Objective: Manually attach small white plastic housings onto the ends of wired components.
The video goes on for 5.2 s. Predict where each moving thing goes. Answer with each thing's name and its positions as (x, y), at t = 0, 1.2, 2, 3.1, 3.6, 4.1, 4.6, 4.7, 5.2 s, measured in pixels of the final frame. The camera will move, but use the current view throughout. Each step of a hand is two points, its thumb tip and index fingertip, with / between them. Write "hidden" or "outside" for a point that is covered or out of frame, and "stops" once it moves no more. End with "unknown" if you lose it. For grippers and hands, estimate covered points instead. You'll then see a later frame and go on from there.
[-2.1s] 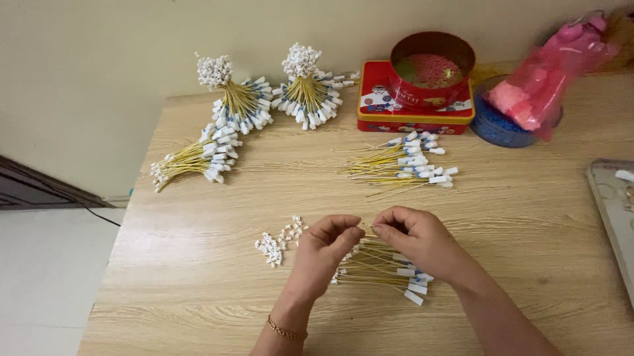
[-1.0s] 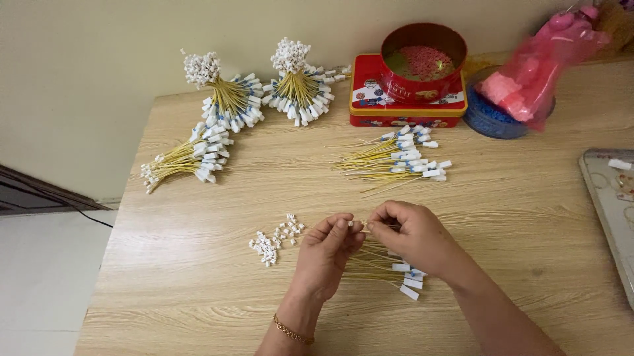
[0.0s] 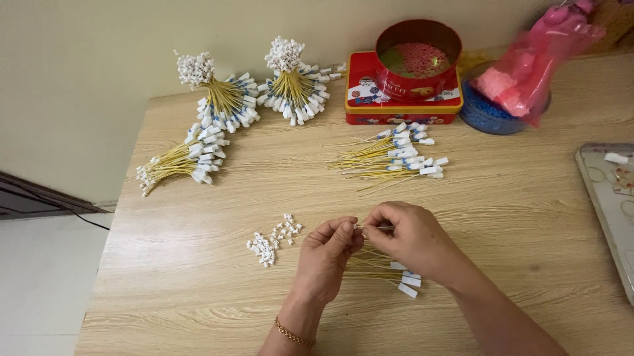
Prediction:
left hand: (344, 225)/(353, 222) (351, 229)/(348, 217) (345, 223)/(341, 214) (338, 227)/(336, 219) (341, 227)/(340, 219) (344, 229)/(341, 222) (342, 232)/(343, 222) (341, 235)/(338, 226) (382, 221)/(373, 194)
right hand: (366, 232)/(370, 229) (365, 233)/(364, 233) (362, 227)/(362, 225) (365, 233)/(366, 226) (368, 236)/(366, 227) (363, 235)/(367, 228) (381, 214)/(385, 207) (413, 185)/(414, 171) (413, 197)/(411, 177)

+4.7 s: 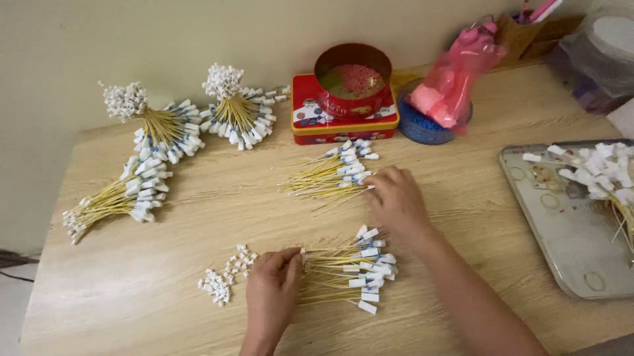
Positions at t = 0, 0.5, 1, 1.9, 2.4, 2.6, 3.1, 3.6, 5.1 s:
yellow wire with white and blue connector: (347, 199) (337, 203) (343, 231) (319, 249) (329, 248) (327, 249) (329, 246) (324, 247) (334, 253)
small white plastic housing: hidden hidden hidden hidden hidden hidden (275, 253) (312, 247) (295, 252)
left hand: (298, 259)/(295, 251) (332, 243)/(320, 217) (303, 251)/(301, 247) (304, 258)/(302, 254) (250, 249)/(244, 240) (245, 250)/(242, 245) (273, 255)/(267, 258) (306, 253)/(311, 246) (289, 258)/(292, 253)
right hand: (363, 202)/(362, 188) (361, 215)/(358, 195) (390, 217)/(382, 210) (319, 252)/(319, 247) (316, 254)/(318, 251) (313, 255)/(316, 253) (318, 249)/(320, 252) (318, 250)/(320, 248) (321, 223)/(328, 220)

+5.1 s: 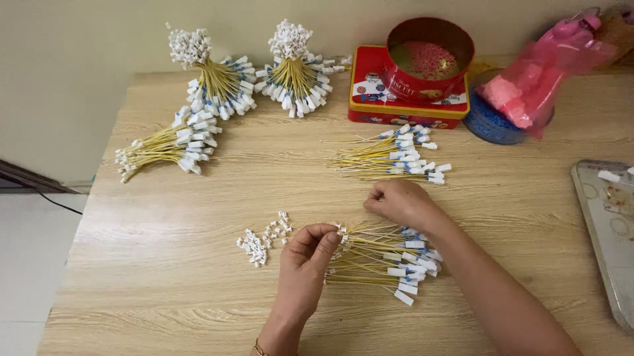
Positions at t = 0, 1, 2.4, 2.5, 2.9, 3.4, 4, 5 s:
small white plastic housing: (341, 231) (343, 230) (354, 240) (356, 242) (359, 244) (362, 246) (359, 241) (357, 239)
left hand: (333, 236)/(337, 231) (332, 231)/(339, 226) (352, 247)/(354, 235) (352, 246)/(354, 237) (353, 249)/(356, 239) (357, 250)/(359, 241) (353, 243)/(360, 246) (353, 241)/(357, 240)
right hand: (366, 207)/(372, 205) (369, 227)/(371, 229) (368, 245)/(371, 243) (366, 244)/(372, 246) (370, 244)/(372, 238) (372, 250)/(375, 242) (368, 249)/(372, 244) (364, 244)/(368, 238)

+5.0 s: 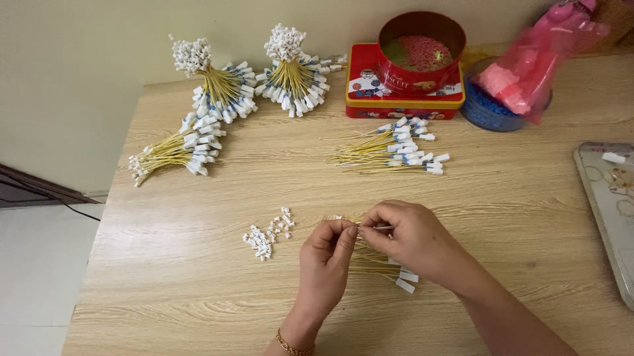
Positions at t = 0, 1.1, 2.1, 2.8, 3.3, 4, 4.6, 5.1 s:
small white plastic housing: (357, 228) (343, 233) (362, 224) (362, 225) (360, 227) (361, 227) (357, 225) (355, 226)
left hand: (353, 231)/(356, 230) (334, 238)/(339, 232) (357, 229)/(361, 225) (357, 228)/(361, 228) (354, 228)/(361, 230) (355, 228)/(363, 232) (349, 226)/(358, 230) (348, 229)/(353, 220)
right hand: (363, 233)/(366, 227) (373, 204)/(378, 203) (372, 228)/(377, 224) (370, 229)/(373, 228) (367, 230)/(372, 227) (368, 230)/(371, 231) (363, 228)/(366, 227) (368, 226)/(367, 230)

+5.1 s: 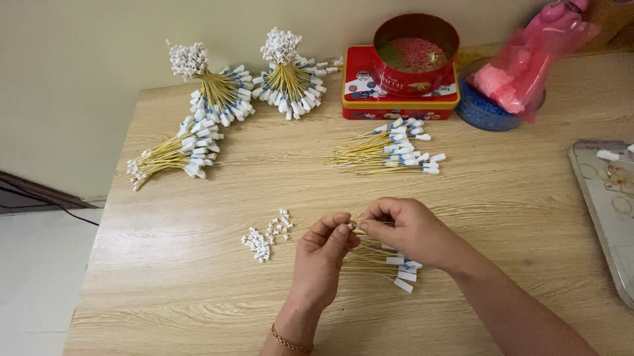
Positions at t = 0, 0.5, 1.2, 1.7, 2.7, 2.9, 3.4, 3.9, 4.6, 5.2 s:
yellow wire with white and blue connector: hidden hidden hidden hidden hidden hidden (391, 170) (394, 175) (379, 210) (366, 225)
left hand: (345, 228)/(350, 220) (345, 227)/(350, 222) (348, 232)/(348, 218) (351, 235)/(350, 220) (351, 232)/(347, 220) (351, 232)/(347, 217) (343, 234)/(342, 228) (354, 221)/(351, 204) (338, 226)/(338, 225) (350, 233)/(354, 228)
right hand: (364, 225)/(364, 229) (364, 230)/(365, 231) (365, 235)/(369, 229) (365, 234)/(367, 229) (366, 231)/(367, 231) (366, 232)/(368, 232) (422, 184)/(426, 177) (430, 188)/(429, 175) (425, 208)/(423, 197) (365, 228)/(363, 223)

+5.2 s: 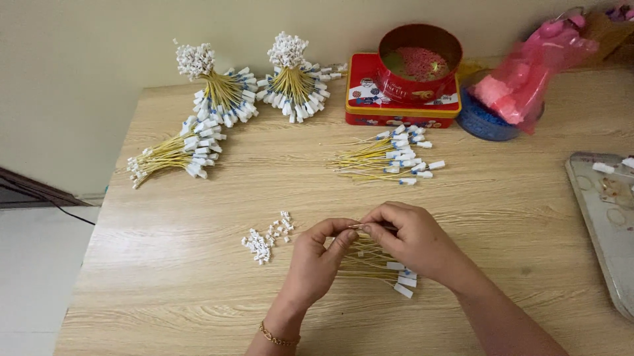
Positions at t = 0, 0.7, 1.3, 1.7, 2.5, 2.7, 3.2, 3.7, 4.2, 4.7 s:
yellow wire with white and blue connector: (369, 226) (369, 229) (381, 225) (381, 221) (367, 226) (369, 227) (368, 230) (366, 233) (362, 232) (368, 228)
small white plastic housing: hidden hidden hidden (312, 219) (351, 227) (354, 230) (357, 233) (359, 237) (348, 222) (352, 226)
left hand: (353, 234)/(356, 228) (352, 235)/(353, 232) (292, 228)/(286, 224) (312, 221)/(309, 219) (345, 232)/(349, 222) (347, 234)/(351, 225) (351, 237)/(354, 229) (355, 238)/(359, 233) (342, 225)/(346, 218) (342, 227)/(348, 220)
right hand: (367, 229)/(366, 224) (365, 231)/(363, 230) (369, 227)/(370, 229) (368, 226)/(368, 230) (366, 229)/(369, 230) (365, 231)/(369, 231) (364, 235)/(366, 231) (365, 238)/(369, 236) (370, 224)/(370, 214) (370, 233)/(370, 223)

